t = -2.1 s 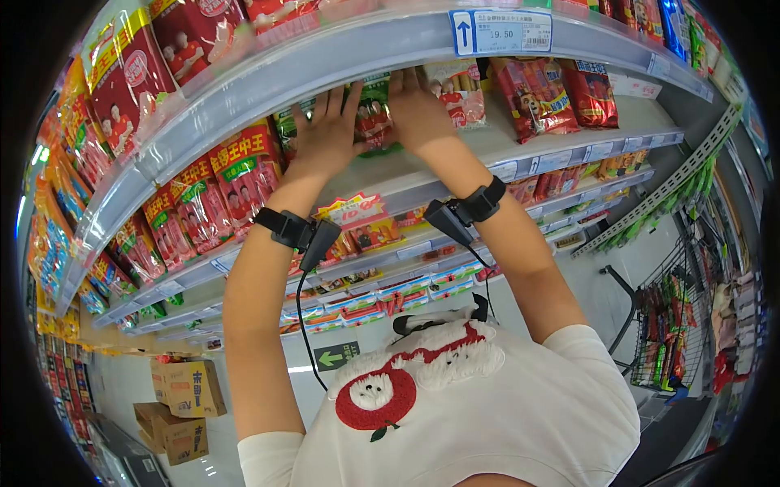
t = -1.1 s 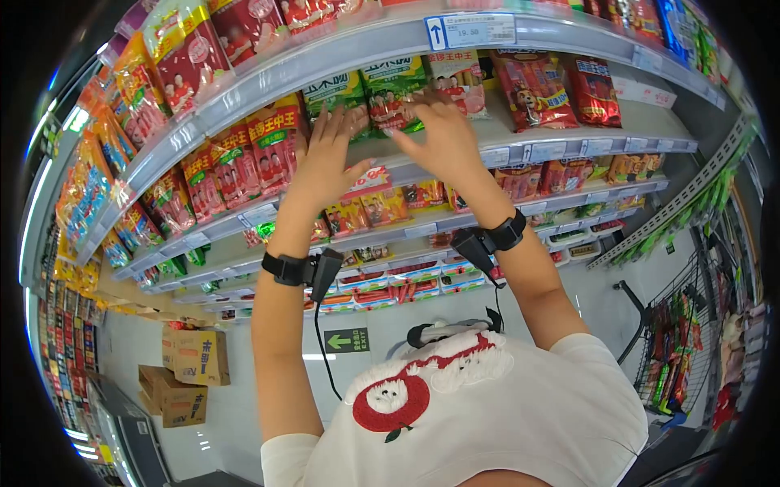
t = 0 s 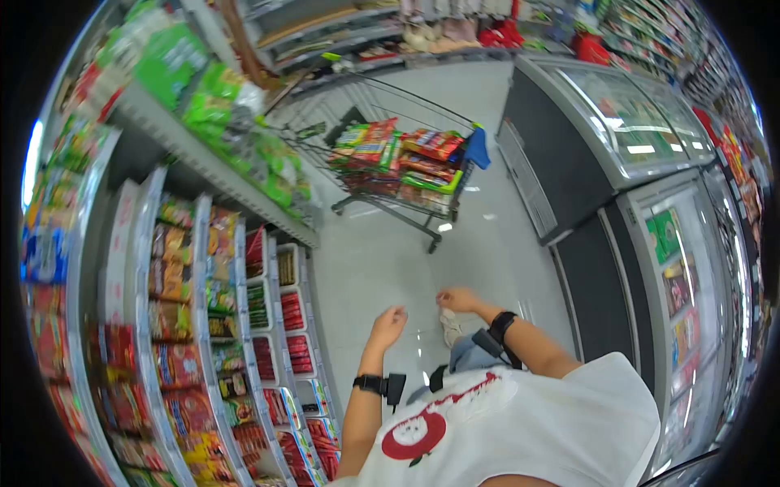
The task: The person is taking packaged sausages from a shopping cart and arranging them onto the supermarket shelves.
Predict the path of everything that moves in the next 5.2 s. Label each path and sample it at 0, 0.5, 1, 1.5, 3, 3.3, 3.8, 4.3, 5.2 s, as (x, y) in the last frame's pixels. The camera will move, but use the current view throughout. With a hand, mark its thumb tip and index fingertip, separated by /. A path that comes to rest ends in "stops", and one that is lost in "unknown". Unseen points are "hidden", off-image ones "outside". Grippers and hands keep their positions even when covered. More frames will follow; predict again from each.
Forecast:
red and gold sausage pack: (433, 144) (433, 144) (427, 141) (424, 156) (353, 194) (315, 249) (297, 234) (308, 233) (321, 251)
left hand: (405, 315)/(402, 307) (425, 177)/(432, 178) (415, 144)/(419, 149) (433, 145)/(437, 154) (354, 197)/(343, 197) (339, 268)/(313, 270) (308, 306)/(303, 299) (371, 323)/(389, 288) (412, 314)/(409, 298)
right hand: (438, 301)/(439, 298) (458, 185)/(456, 183) (432, 123)/(437, 121) (436, 133)/(435, 126) (338, 153)/(330, 167) (298, 211)/(289, 220) (275, 211)/(261, 275) (274, 233)/(261, 302) (294, 251)/(288, 321)

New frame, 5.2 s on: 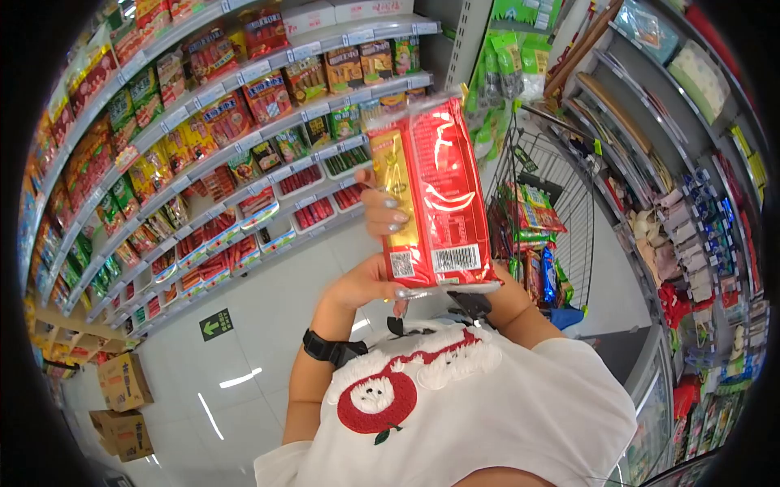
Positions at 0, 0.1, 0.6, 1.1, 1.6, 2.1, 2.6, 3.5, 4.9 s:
red and gold sausage pack: (431, 195) (427, 197) (405, 216) (387, 211) (374, 141) (350, 102) (304, 54) (318, 11) (299, 21)
left hand: (402, 293)/(416, 287) (404, 292)/(415, 291) (388, 312)/(406, 305) (379, 296)/(392, 300) (332, 159)/(377, 171) (350, 117)/(346, 110) (296, 60)/(298, 60) (264, 37)/(242, 33) (257, 30)/(242, 28)
right hand: (429, 165)/(364, 176) (421, 168)/(362, 180) (399, 192)/(340, 206) (374, 192)/(329, 210) (387, 115)/(363, 124) (361, 89)/(361, 88) (313, 51)/(318, 43) (319, 4)/outside (302, 15)/(303, 3)

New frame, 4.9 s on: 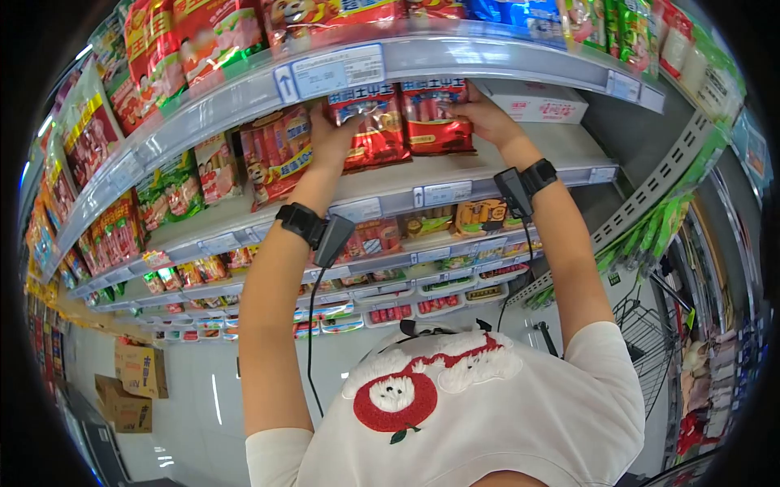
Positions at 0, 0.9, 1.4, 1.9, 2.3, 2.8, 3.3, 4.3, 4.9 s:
left hand: (361, 115)/(334, 99) (382, 135)/(321, 96) (380, 138)/(342, 88) (381, 139)/(339, 93) (379, 153)/(344, 117) (448, 290)/(452, 260) (595, 413)/(614, 398) (616, 396)/(614, 382) (619, 400)/(612, 390)
right hand: (446, 108)/(446, 78) (402, 154)/(388, 87) (394, 140)/(375, 86) (505, 297)/(508, 262) unknown

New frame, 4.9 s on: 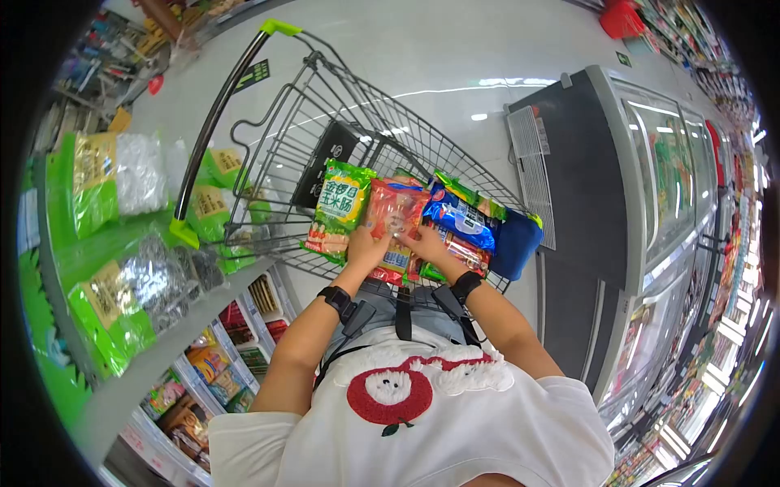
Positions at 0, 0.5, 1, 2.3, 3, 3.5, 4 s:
red sausage pack with cartoon lion: (395, 226) (458, 244) (390, 365) outside outside outside outside
left hand: (391, 234)/(372, 232) (450, 299)/(417, 277) (410, 445)/(385, 425) outside outside outside outside
right hand: (399, 238)/(413, 240) (478, 270)/(470, 260) (412, 427)/(401, 422) outside outside stops

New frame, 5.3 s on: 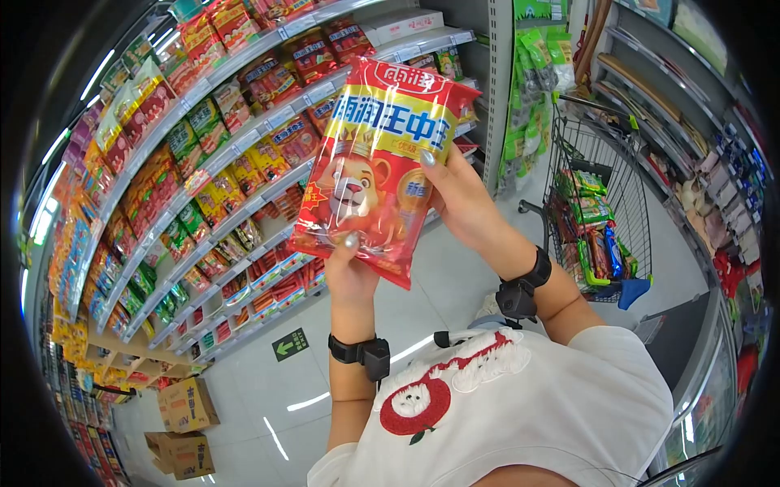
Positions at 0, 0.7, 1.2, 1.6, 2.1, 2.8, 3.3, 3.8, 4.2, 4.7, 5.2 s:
red sausage pack with cartoon lion: (380, 168) (436, 197) (427, 196) (411, 176) (427, 118) (460, 77) (479, 77) (476, 87) (464, 97) (449, 77) (415, 41)
left hand: (351, 239)/(349, 194) (431, 270)/(420, 203) (406, 272)/(394, 245) (403, 253)/(382, 245) (431, 173)/(429, 156) (467, 116)/(481, 105) (483, 116)/(495, 104) (477, 118)/(483, 108) (456, 121)/(454, 102) (439, 92)/(411, 69) (414, 64)/(401, 44)
right hand: (422, 155)/(412, 136) (431, 152)/(399, 157) (418, 145)/(378, 144) (395, 124)/(356, 127) (408, 89)/(375, 91) (448, 64)/(422, 57) (467, 61)/(439, 52) (470, 79)/(446, 82) (465, 93)/(446, 99) (449, 64)/(438, 69) (426, 32)/(428, 30)

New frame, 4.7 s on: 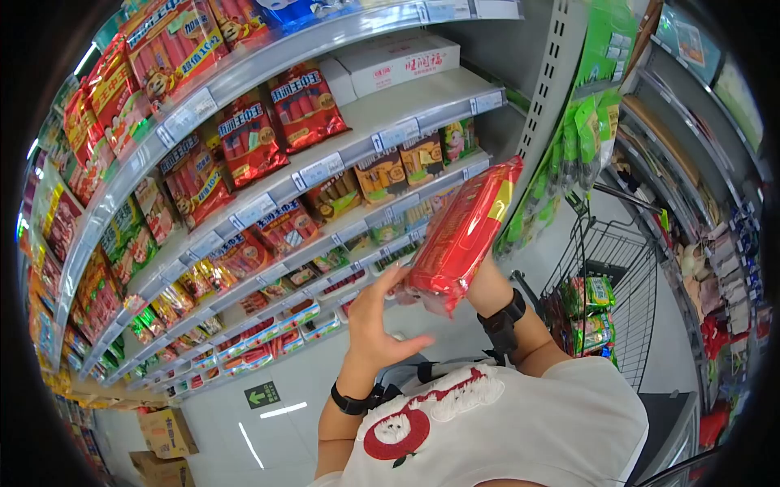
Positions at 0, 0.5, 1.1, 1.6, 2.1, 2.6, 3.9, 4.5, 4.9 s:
red sausage pack with cartoon lion: (463, 236) (411, 139) (393, 80) (370, 82) (373, 85) (372, 86) hidden hidden hidden
left hand: (440, 336)/(392, 261) (404, 206)/(383, 143) (377, 88)/(369, 70) (367, 84)/(344, 76) (367, 105)/(351, 64) (371, 117)/(353, 70) (598, 247)/(606, 246) (588, 286)/(582, 279) (578, 290)/(569, 287)
right hand: (469, 209)/(447, 208) (435, 119)/(438, 108) (403, 64)/(406, 46) (375, 69)/(372, 48) (373, 78)/(375, 45) (373, 80)/(374, 50) (593, 278)/(596, 274) (587, 303)/(583, 311) (586, 302)/(581, 310)

